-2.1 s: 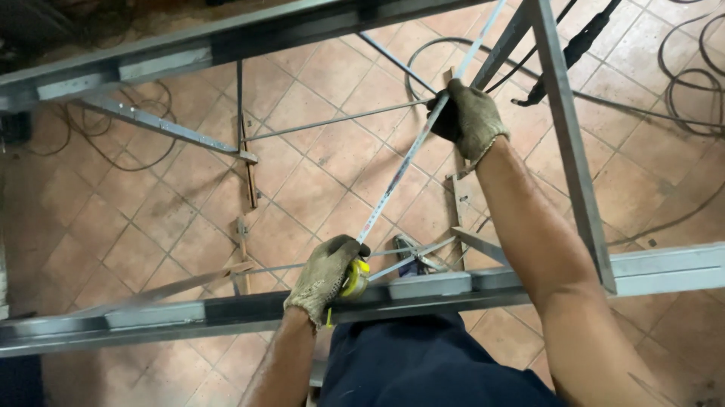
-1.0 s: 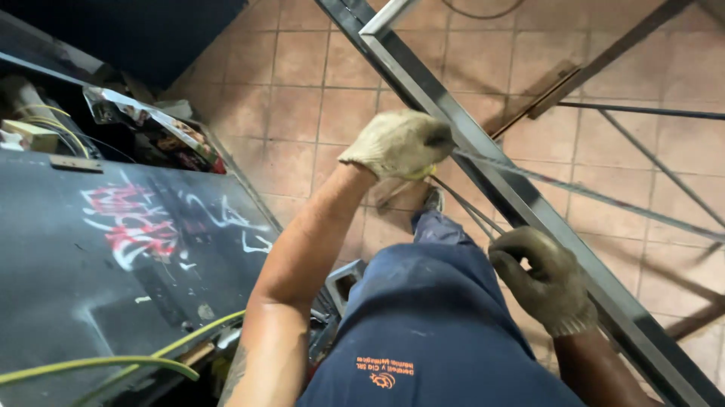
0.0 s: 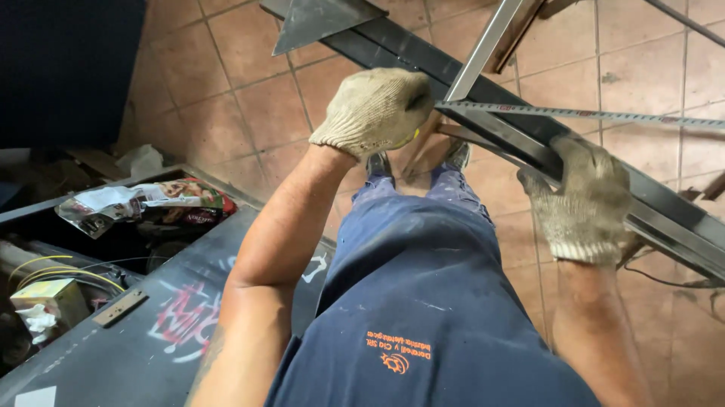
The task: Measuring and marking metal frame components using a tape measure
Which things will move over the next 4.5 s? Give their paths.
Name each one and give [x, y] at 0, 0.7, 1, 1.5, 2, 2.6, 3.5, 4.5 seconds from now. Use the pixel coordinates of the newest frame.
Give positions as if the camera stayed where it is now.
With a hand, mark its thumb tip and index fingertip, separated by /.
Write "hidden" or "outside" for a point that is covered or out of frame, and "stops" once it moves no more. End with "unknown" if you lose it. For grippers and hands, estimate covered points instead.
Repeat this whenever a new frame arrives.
yellow tape measure: [406, 127] [387, 121] [378, 124] [374, 122] [410, 194] [576, 309] [711, 321] outside
left hand: [425, 104]/[414, 105] [401, 94]/[388, 99] [393, 93]/[381, 100] [388, 92]/[375, 99] [454, 193]/[443, 196] [627, 296]/[606, 269] outside outside
right hand: [526, 174]/[555, 143] [523, 157]/[553, 133] [519, 158]/[551, 136] [515, 155]/[554, 137] [610, 212]/[575, 195] [635, 312]/[617, 280] [672, 295]/[690, 276] outside

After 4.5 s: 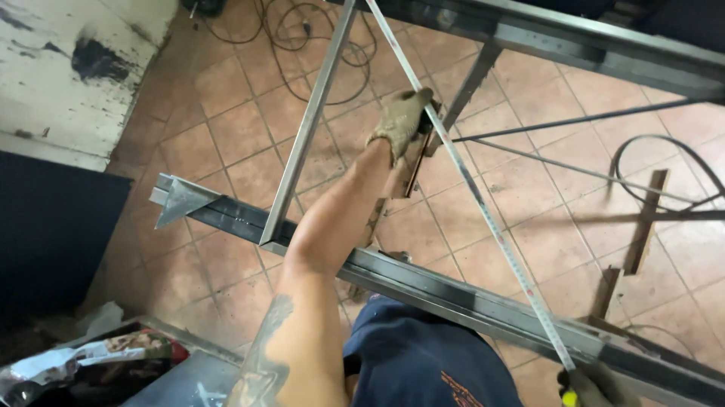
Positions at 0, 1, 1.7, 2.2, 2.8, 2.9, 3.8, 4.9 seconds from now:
yellow tape measure: [572, 390] outside outside outside outside outside outside outside
left hand: [428, 92]/[435, 108] [556, 291]/[549, 294] outside outside outside outside outside outside
right hand: [572, 367]/[562, 375] outside/[689, 391] outside outside outside outside outside outside

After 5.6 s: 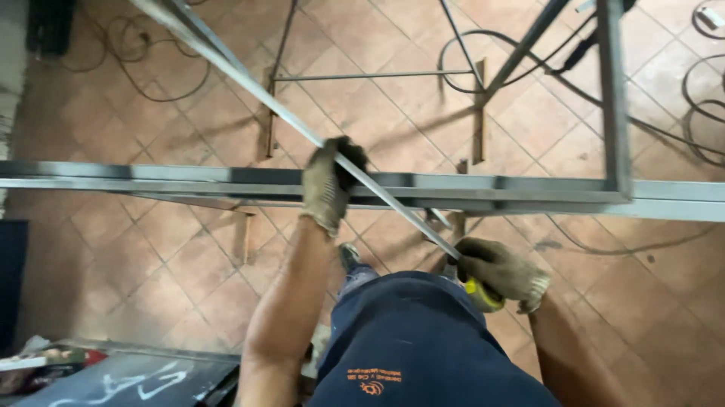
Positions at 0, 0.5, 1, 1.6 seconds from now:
yellow tape measure: [483, 293] [391, 233] [362, 205] [350, 216]
left hand: [338, 139]/[345, 139] [353, 188]/[378, 191] [368, 177]/[375, 187] [361, 190]/[361, 201]
right hand: [458, 260]/[455, 259] [423, 258]/[407, 196] [387, 126]/[380, 133] [505, 18]/[497, 19]

